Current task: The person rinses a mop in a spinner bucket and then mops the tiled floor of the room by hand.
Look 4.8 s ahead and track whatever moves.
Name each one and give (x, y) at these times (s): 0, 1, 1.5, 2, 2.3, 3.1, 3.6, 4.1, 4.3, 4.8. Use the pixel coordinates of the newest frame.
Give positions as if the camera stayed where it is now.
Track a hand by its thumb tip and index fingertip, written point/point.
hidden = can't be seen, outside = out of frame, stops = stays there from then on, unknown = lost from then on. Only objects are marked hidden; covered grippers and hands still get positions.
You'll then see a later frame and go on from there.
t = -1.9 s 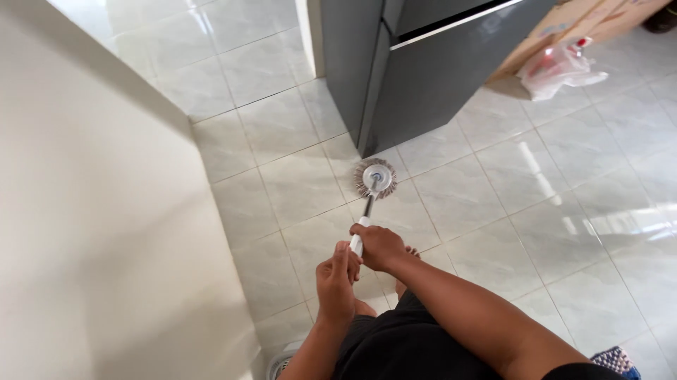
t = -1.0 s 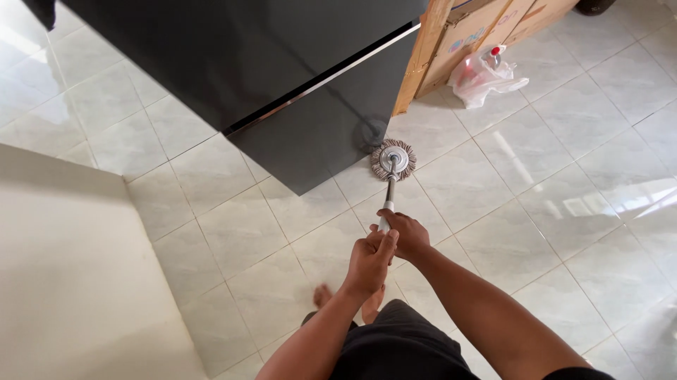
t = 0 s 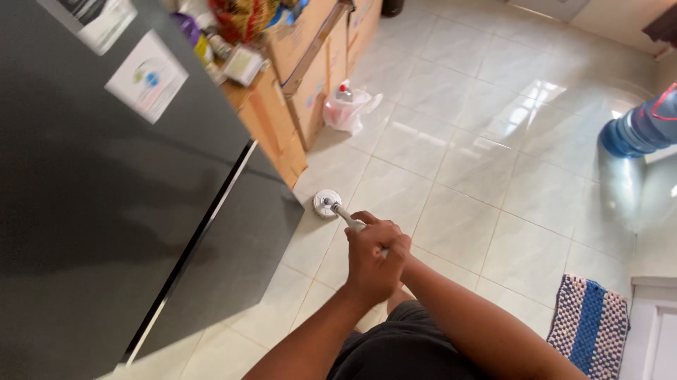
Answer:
spin mop with round head and white grip: (332, 207) (519, 21) outside outside outside outside outside outside outside outside
left hand: (405, 242)/(397, 258) (649, 53)/(622, 77) outside/(651, 4) outside outside outside outside outside outside outside
right hand: (350, 232)/(354, 224) (502, 80)/(508, 82) (567, 16)/(582, 10) outside outside outside outside outside outside outside

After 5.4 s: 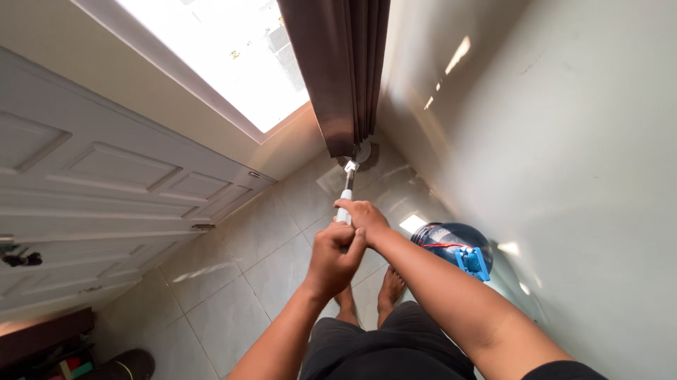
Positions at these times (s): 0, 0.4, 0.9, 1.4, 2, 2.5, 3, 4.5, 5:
spin mop with round head and white grip: (352, 164) (308, 181) (332, 195) (310, 231) (329, 221) (189, 331) (217, 287) (88, 356) (85, 367)
left hand: (363, 233)/(355, 251) (320, 264)/(313, 283) (345, 289)/(338, 307) (320, 328)/(307, 352) (352, 311)/(355, 328) outside (245, 373)/(248, 378) outside outside
right hand: (338, 220)/(337, 205) (316, 250)/(309, 230) (331, 264)/(332, 246) (327, 296)/(312, 276) (336, 284)/(335, 259) (233, 373)/(227, 356) (268, 322)/(258, 303) outside/(139, 362) outside/(143, 366)

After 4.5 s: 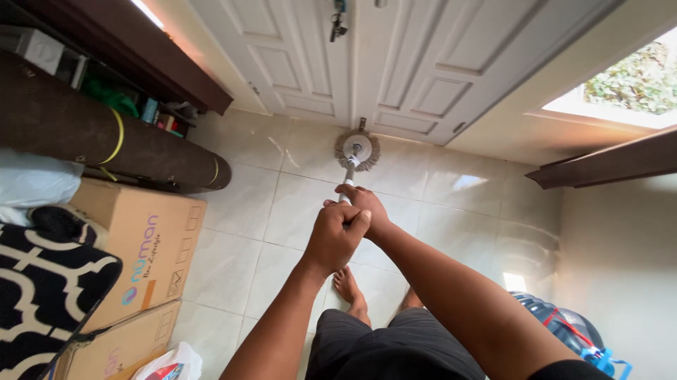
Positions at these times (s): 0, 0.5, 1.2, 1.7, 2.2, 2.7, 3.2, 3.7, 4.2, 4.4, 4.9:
spin mop with round head and white grip: (355, 155) (347, 161) (377, 173) (197, 151) (161, 138) (121, 119) (215, 122) (216, 144) (125, 201) (96, 225) (164, 237)
left hand: (367, 214)/(354, 233) (360, 227)/(347, 240) (378, 231)/(371, 247) (209, 218)/(198, 234) (203, 198)/(196, 223) (177, 153)/(172, 175) (211, 177)/(199, 201) (198, 205)/(183, 232) (107, 265)/(99, 296) (88, 288)/(80, 317) (139, 306)/(136, 339)
right hand: (325, 203)/(340, 191) (342, 216)/(345, 197) (357, 226)/(358, 205) (214, 208)/(222, 190) (206, 203)/(206, 187) (178, 171)/(175, 164) (245, 191)/(244, 169) (238, 210)/(237, 190) (166, 269)/(158, 250) (146, 288)/(138, 270) (180, 299)/(181, 278)

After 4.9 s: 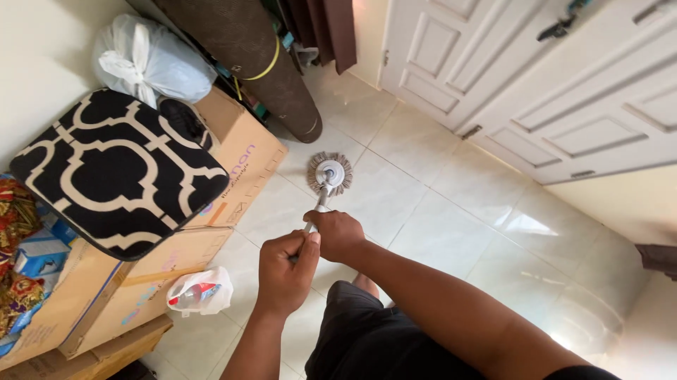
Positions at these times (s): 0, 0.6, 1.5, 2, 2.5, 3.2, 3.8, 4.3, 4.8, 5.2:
spin mop with round head and white grip: (329, 178) (526, 271) (354, 217) (233, 228) (215, 213) (404, 291) outside outside outside (470, 277)
left hand: (317, 237)/(302, 266) (505, 319)/(487, 340) (345, 314)/(333, 333) (207, 376)/outside (178, 294)/(171, 316) (348, 343)/(327, 359) outside outside outside outside
right hand: (308, 240)/(309, 220) (457, 298)/(458, 275) (332, 282)/(338, 258) (232, 324)/(226, 300) (213, 274)/(215, 251) (357, 319)/(364, 297) outside outside (527, 377)/(525, 360) (387, 321)/(398, 295)

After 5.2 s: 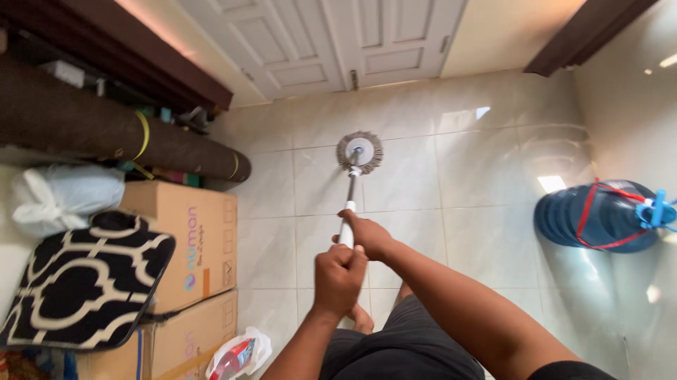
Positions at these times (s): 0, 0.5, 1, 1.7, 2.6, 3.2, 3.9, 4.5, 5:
spin mop with round head and white grip: (358, 157) (243, 210) (290, 240) (510, 298) outside outside outside outside outside
left hand: (360, 249)/(353, 274) (239, 277)/(240, 305) (264, 292)/(261, 324) (496, 345)/(479, 365) outside outside outside outside outside
right hand: (339, 241)/(339, 218) (249, 290)/(245, 282) (276, 300)/(277, 299) (440, 324)/(445, 329) outside outside outside outside outside

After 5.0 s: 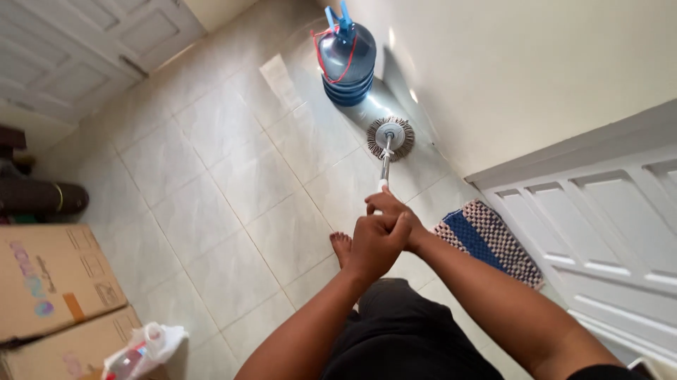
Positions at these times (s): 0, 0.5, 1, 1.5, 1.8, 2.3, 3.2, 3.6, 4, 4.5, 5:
spin mop with round head and white grip: (389, 141) (403, 215) (503, 192) (561, 192) (518, 142) (508, 129) (500, 122) (546, 185) (510, 269) (442, 333) (398, 325)
left hand: (410, 224)/(403, 253) (461, 322)/(444, 349) (616, 246)/(610, 279) outside outside outside/(670, 223) (636, 170)/(628, 196) outside (634, 325)/(637, 352) outside outside
right hand: (375, 223)/(373, 215) (412, 301)/(407, 293) (522, 255)/(517, 253) (618, 254)/(625, 246) (580, 230)/(583, 216) (562, 223)/(561, 198) (528, 196)/(530, 188) (577, 268)/(570, 256) (528, 328)/(520, 323) (446, 374)/(444, 363) (405, 360)/(397, 333)

